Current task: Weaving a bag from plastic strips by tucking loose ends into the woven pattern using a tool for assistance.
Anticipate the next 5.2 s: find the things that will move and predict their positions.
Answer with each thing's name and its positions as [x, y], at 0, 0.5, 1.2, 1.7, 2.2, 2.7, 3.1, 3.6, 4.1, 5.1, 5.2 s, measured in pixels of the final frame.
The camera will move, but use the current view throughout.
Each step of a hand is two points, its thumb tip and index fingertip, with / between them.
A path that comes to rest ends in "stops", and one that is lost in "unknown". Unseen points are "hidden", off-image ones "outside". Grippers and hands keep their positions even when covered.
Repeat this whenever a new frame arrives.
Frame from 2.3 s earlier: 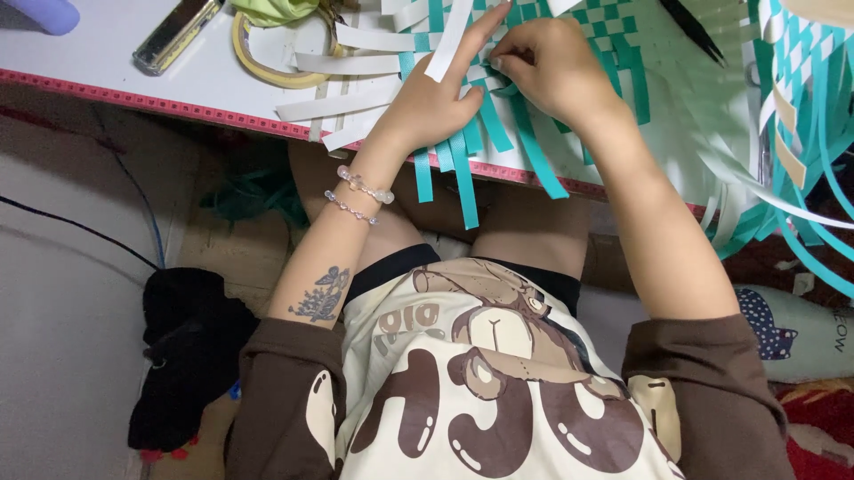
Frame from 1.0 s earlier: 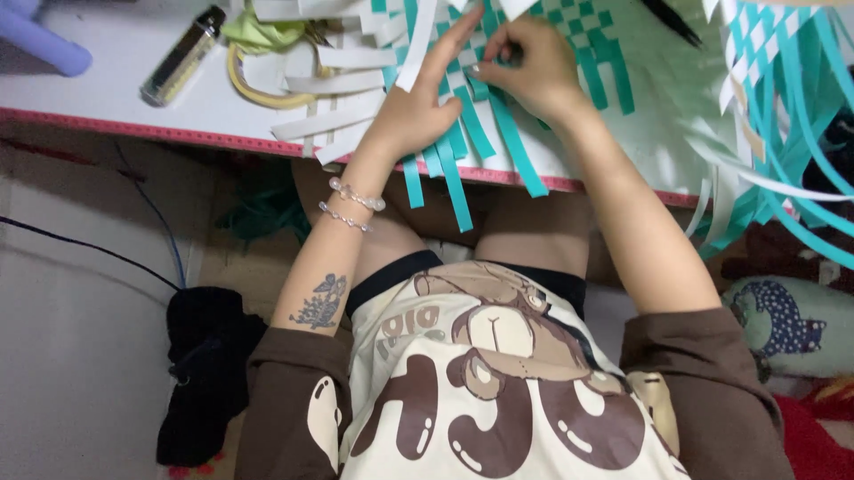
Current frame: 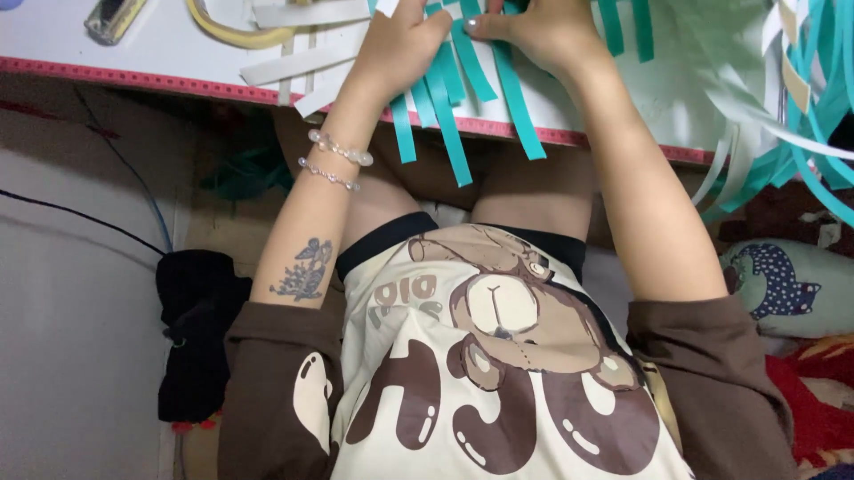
teal and white woven plastic bag: [560, 16] outside outside outside outside outside outside outside outside outside outside
left hand: [441, 19]/[439, 23] [444, 36]/outside [486, 20]/outside outside [437, 55]/outside [426, 62]/outside [428, 58]/outside [424, 55]/outside [423, 55]/outside [423, 56]/outside [419, 55]/outside
right hand: [469, 21]/[499, 28] [475, 30]/[482, 10] [501, 141]/[493, 70] [511, 138]/[491, 69] [474, 150]/[448, 80] [454, 58]/[460, 56] [455, 49]/[468, 55] [430, 50]/[441, 27] [442, 51]/[442, 41] [445, 38]/[437, 36] [444, 38]/[434, 33]

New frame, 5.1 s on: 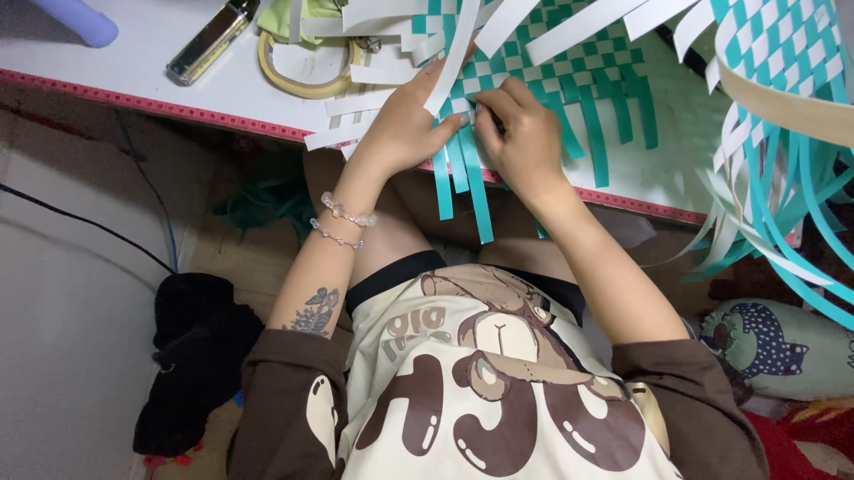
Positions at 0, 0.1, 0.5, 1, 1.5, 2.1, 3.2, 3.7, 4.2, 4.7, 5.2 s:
teal and white woven plastic bag: [587, 53] [587, 54] [590, 53] [599, 53] [601, 58] [602, 61] [595, 76] [606, 74] [599, 32] [615, 29] [594, 29]
left hand: [464, 116]/[471, 46] [461, 115]/[474, 39] [463, 118]/[475, 41] [465, 117]/[473, 44] [465, 113]/[470, 44] [462, 111]/[460, 41] [464, 112]/[464, 44] [464, 112]/[481, 43] [481, 198]/[476, 127] [457, 86]/[415, 112] [423, 86]/[439, 82]
right hand: [485, 103]/[477, 101] [484, 103]/[475, 98] [475, 107]/[479, 102] [477, 106]/[503, 79] [473, 117]/[499, 90] [473, 113]/[492, 95] [476, 110]/[504, 102] [474, 84]/[499, 85] [484, 93]/[499, 92] [486, 107]/[498, 95] [455, 116]/[457, 89]

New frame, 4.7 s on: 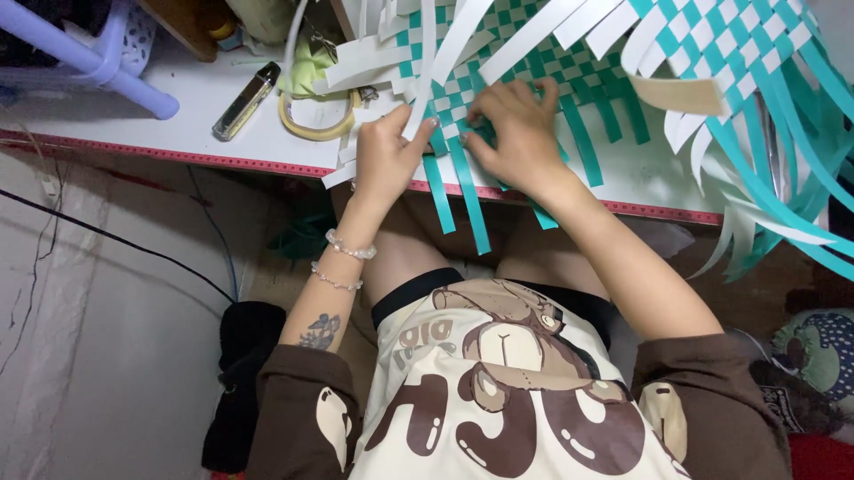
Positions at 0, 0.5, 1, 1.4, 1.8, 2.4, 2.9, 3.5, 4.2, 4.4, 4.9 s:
teal and white woven plastic bag: [567, 53] [544, 56] [524, 69] [529, 66] [539, 67] [543, 92] [556, 81] [569, 75] [574, 76] [575, 56] [585, 64]
left hand: [433, 118]/[398, 144] [404, 122]/[416, 117] [404, 140]/[413, 122] [405, 141]/[413, 120] [402, 143]/[410, 116] [410, 137]/[408, 121] [450, 158]/[407, 104] [427, 151]/[425, 130] [444, 166]/[436, 148] [453, 165]/[442, 148] [519, 144]/[530, 110]
right hand: [464, 133]/[474, 122] [436, 144]/[434, 121] [437, 143]/[430, 146] [429, 144]/[427, 134] [431, 137]/[447, 125] [439, 137]/[452, 121] [588, 104]/[605, 61] [595, 123]/[596, 107] [597, 155]/[591, 127] [598, 149]/[589, 118] [564, 235]/[543, 239]

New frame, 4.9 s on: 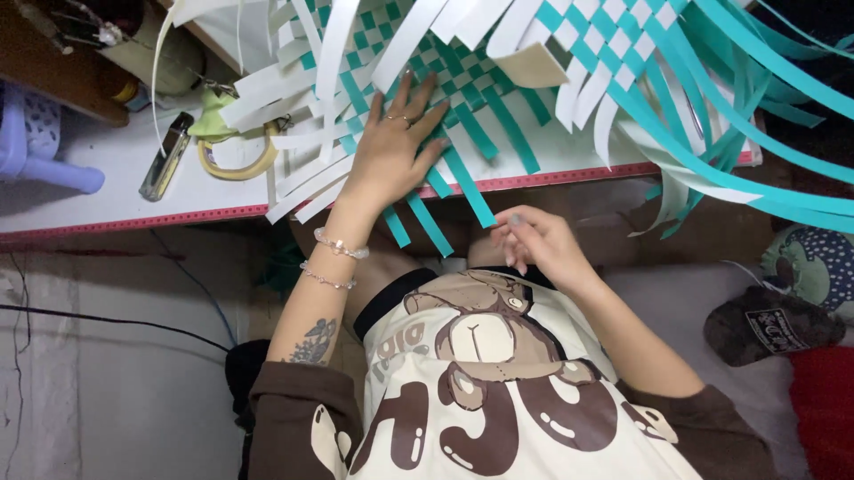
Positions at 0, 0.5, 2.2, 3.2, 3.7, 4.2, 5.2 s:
teal and white woven plastic bag: [487, 47] [487, 52] [480, 55] [472, 56] [525, 11] [582, 6] [469, 58]
left hand: [444, 139]/[449, 102] [423, 149]/[423, 108] [428, 141]/[422, 89] [375, 189]/[401, 179] [382, 87]/[399, 136] outside [297, 34]/[297, 24]
right hand: [508, 218]/[492, 226] [474, 242]/[455, 246] [570, 283]/[560, 274] [541, 225]/[532, 213] [549, 220]/[579, 202] [584, 143]/[747, 72] [569, 185]/[619, 145]

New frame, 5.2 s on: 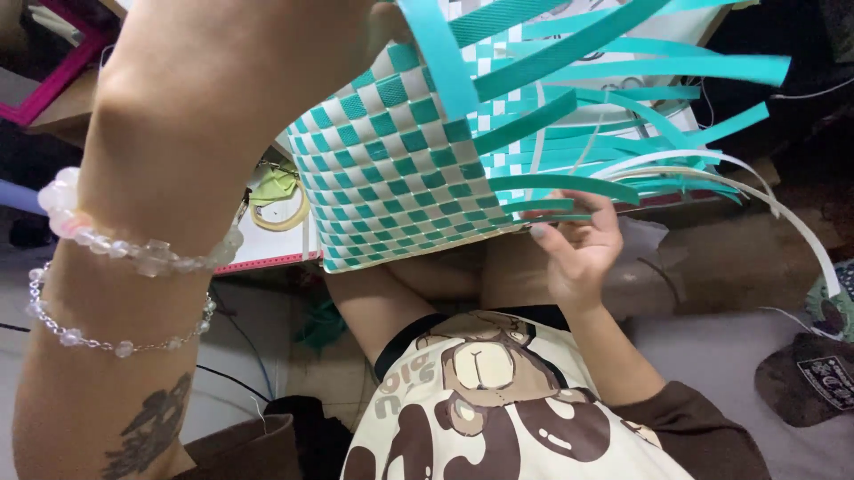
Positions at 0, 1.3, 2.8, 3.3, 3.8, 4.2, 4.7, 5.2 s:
teal and white woven plastic bag: [440, 140] [442, 149] [421, 153] [422, 159] [440, 162] stops
right hand: [530, 229]/[567, 195] [503, 212]/[517, 216] [509, 200]/[532, 222] [500, 212]/[533, 236] [552, 230]/[570, 224] [557, 262]/[550, 227] [555, 242]/[558, 220] [551, 230]/[557, 229]

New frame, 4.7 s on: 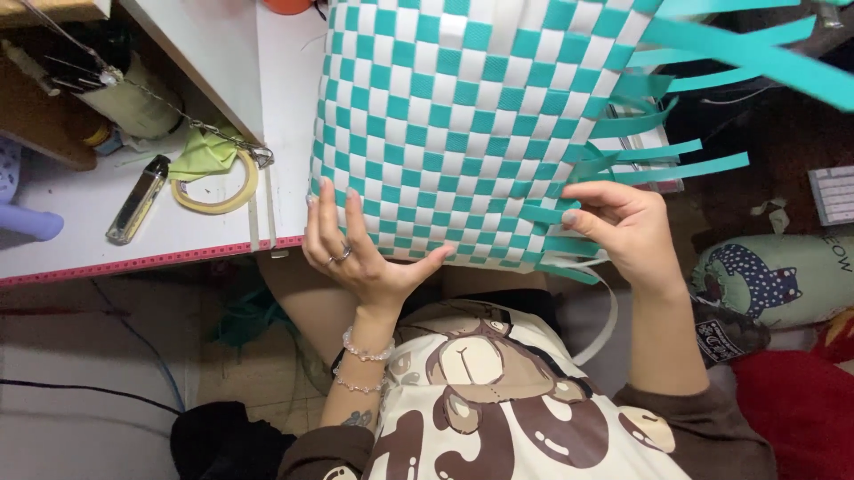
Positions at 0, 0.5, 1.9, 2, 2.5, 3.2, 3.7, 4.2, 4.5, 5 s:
teal and white woven plastic bag: [464, 123] [459, 126] [476, 132] [489, 130] [479, 135] [467, 135] [460, 133] [458, 132] [458, 130] [450, 128]
left hand: [454, 248]/[352, 195] [457, 244]/[355, 193] [453, 255]/[352, 200] [453, 255]/[352, 201] [453, 254]/[354, 196] [455, 241]/[353, 186] [456, 229]/[355, 179] [457, 223]/[355, 175] [456, 220]/[357, 176] [458, 214]/[358, 169]
right hand: [564, 216]/[566, 193] [564, 203]/[568, 202] [555, 257]/[544, 221] [551, 247]/[544, 214] [563, 249]/[552, 216] [583, 247]/[560, 219] [529, 273]/[531, 251] [537, 234]/[541, 252] [528, 227]/[538, 246] [535, 227]/[547, 219]

